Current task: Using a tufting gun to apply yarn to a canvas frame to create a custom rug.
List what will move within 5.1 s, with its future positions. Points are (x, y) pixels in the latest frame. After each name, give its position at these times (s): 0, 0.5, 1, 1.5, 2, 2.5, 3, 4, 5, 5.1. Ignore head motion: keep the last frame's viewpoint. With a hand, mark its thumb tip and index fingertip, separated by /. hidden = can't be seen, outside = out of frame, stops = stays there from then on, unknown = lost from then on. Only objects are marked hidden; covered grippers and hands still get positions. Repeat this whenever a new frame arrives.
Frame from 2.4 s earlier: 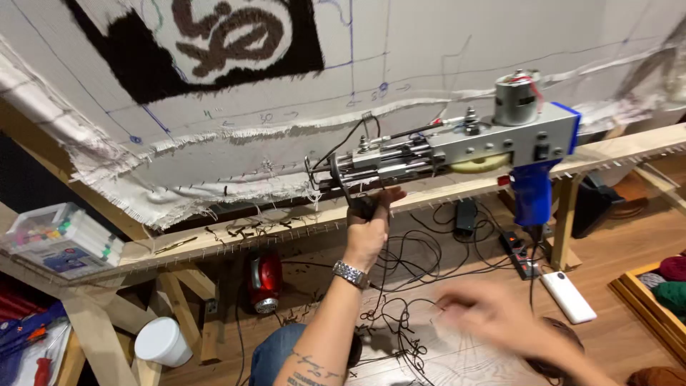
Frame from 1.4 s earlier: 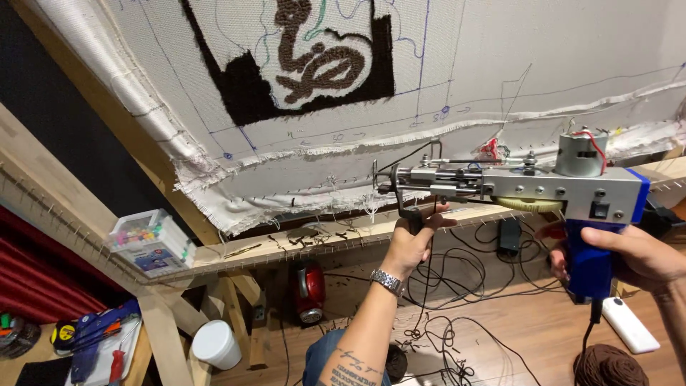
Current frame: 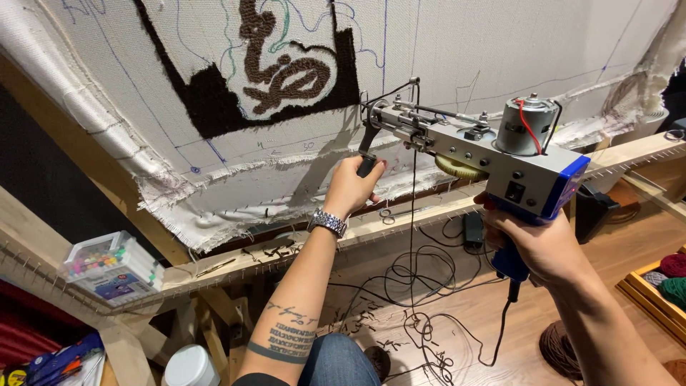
silver and blue tufting gun: (482, 153) (477, 154) (435, 159) (416, 167) (417, 161) (416, 158) (416, 151) (415, 139) (416, 142) (416, 151)
left hand: (384, 164)/(382, 168) (383, 162)/(379, 169) (355, 151)/(342, 164) (335, 141)/(327, 148) (333, 133)/(325, 133) (332, 129)/(324, 124) (327, 120)/(322, 113) (324, 105)/(318, 96) (319, 94)/(313, 85) (320, 100)/(315, 89)
right hand: (489, 216)/(489, 200) (486, 217)/(494, 198) (429, 225)/(439, 216) (405, 226)/(403, 230) (401, 223)/(411, 223) (401, 214)/(403, 237) (393, 211)/(401, 224) (400, 203)/(404, 218) (402, 208)/(399, 231) (399, 210)/(396, 233)

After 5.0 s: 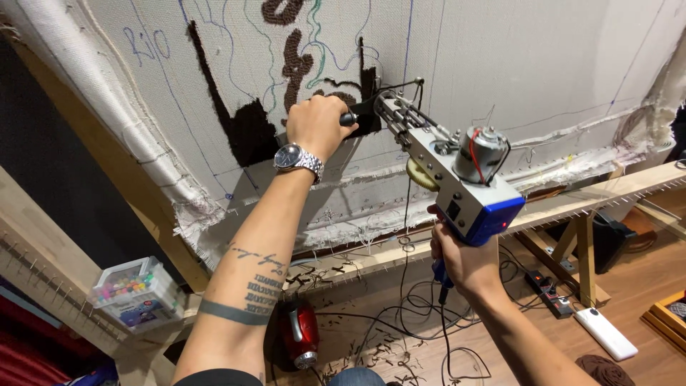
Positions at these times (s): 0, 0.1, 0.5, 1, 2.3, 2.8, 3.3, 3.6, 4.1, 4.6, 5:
silver and blue tufting gun: (446, 170) (446, 179) (439, 185) (440, 165) (462, 145) (505, 175) (507, 205) (499, 201) (493, 202) (485, 197) (471, 189)
left hand: (350, 126)/(345, 118) (351, 131)/(347, 122) (349, 132)/(345, 121) (350, 124)/(344, 116) (365, 110)/(351, 114) (423, 177)/(438, 164) (443, 206)/(453, 205) (441, 201)/(443, 204) (433, 218)/(425, 222) (429, 214)/(422, 215) (424, 200)/(419, 196)
right hand: (436, 233)/(434, 255) (432, 235)/(430, 257) (426, 238)/(427, 255) (427, 223)/(423, 226) (452, 208)/(454, 199) (513, 249)/(504, 233) (517, 271)/(517, 269) (507, 263)/(506, 255) (504, 268)/(508, 262) (499, 260)/(500, 247) (487, 253)/(491, 261)

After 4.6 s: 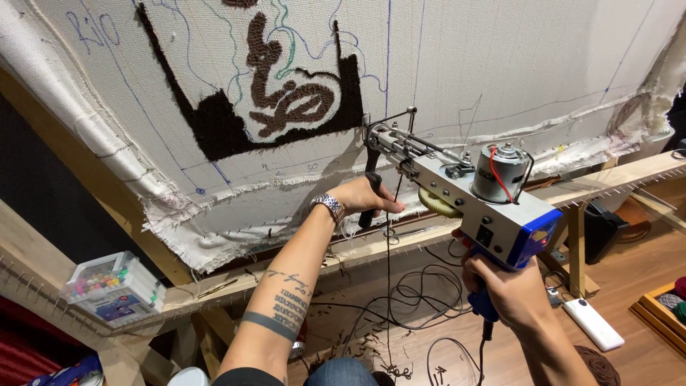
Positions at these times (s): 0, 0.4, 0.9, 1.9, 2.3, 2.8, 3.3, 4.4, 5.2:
silver and blue tufting gun: (461, 194) (446, 186) (430, 185) (420, 178) (417, 177) (421, 180) (419, 170) (412, 152) (415, 139)
left hand: (403, 211)/(397, 212) (400, 196)/(396, 192) (383, 183)/(366, 185) (369, 145)/(338, 154) (367, 142)/(343, 161) (364, 141)/(338, 155) (362, 135)/(337, 148) (347, 120)/(331, 136) (342, 100)/(321, 121)
right hand: (471, 262)/(474, 247) (458, 254)/(460, 263) (423, 249)/(424, 261) (412, 235)/(403, 231) (410, 232)/(407, 227) (411, 238)/(409, 239) (411, 228)/(414, 226) (394, 215)/(389, 228) (391, 205)/(387, 196)

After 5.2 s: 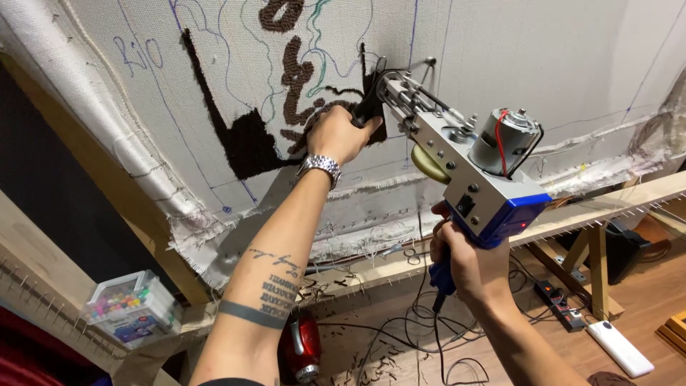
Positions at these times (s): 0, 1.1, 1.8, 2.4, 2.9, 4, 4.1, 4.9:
silver and blue tufting gun: (456, 161) (551, 241) (421, 246) (389, 251) (397, 245) (427, 225) (429, 224) (446, 236)
left hand: (376, 121)/(355, 142) (461, 249)/(477, 243) (350, 268)/(358, 294) (319, 295)/(322, 296) (327, 284)/(329, 285) (365, 272)/(365, 275) (366, 271)/(370, 291) (388, 259)/(372, 260)
right hand: (435, 229)/(429, 219) (585, 307)/(570, 291) (479, 165)/(483, 143) (410, 181)/(436, 117) (422, 191)/(433, 125) (456, 245)/(457, 242) (457, 244)/(457, 244) (481, 248)/(464, 260)

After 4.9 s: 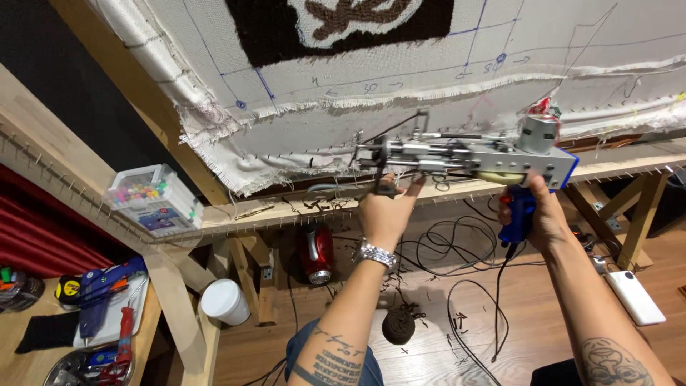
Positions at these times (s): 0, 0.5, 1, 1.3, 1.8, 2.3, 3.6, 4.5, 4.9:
silver and blue tufting gun: (495, 161) (538, 176) (539, 182) (534, 184) (533, 185) (536, 187) (534, 188) (518, 173) (576, 183)
left hand: (421, 179)/(401, 179) (468, 192)/(451, 177) (471, 201)/(469, 183) (460, 195)/(447, 183) (461, 202)/(455, 187) (459, 200)/(451, 226) (463, 208)/(462, 209) (452, 185)/(438, 207) (475, 188)/(475, 175)
right hand: (537, 179)/(508, 191) (575, 197)/(542, 203) (574, 204)/(544, 209) (564, 204)/(540, 210) (570, 208)/(541, 213) (571, 209)/(544, 215) (567, 209)/(541, 210) (538, 207)/(526, 205) (591, 227)/(597, 233)

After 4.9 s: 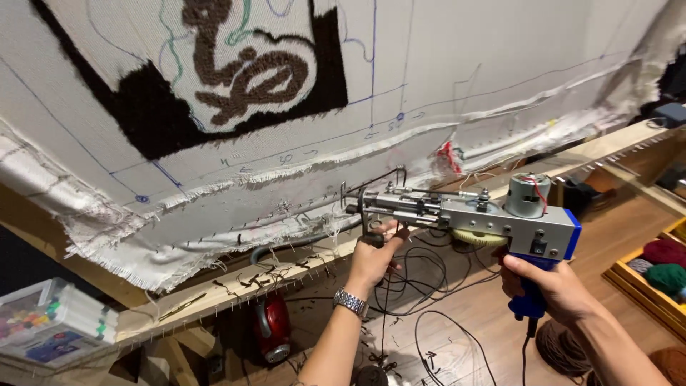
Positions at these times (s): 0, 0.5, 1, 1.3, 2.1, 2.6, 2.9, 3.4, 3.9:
silver and blue tufting gun: (482, 222) (525, 182) (488, 184) (487, 184) (447, 178) (438, 179) (438, 176) (438, 168) (434, 177)
left hand: (400, 240)/(398, 225) (386, 195)/(379, 211) (352, 190)/(339, 197) (354, 192)/(344, 198) (328, 176)/(316, 182) (320, 171)/(309, 179) (318, 162)/(307, 163) (313, 149)/(301, 151) (302, 144)/(293, 141)
right hand: (505, 262)/(512, 266) (550, 280)/(552, 255) (507, 281)/(514, 287) (507, 284)/(512, 283) (466, 270)/(467, 289) (446, 275)/(449, 300) (440, 268)/(445, 295) (431, 257)/(440, 279) (430, 260)/(439, 280)

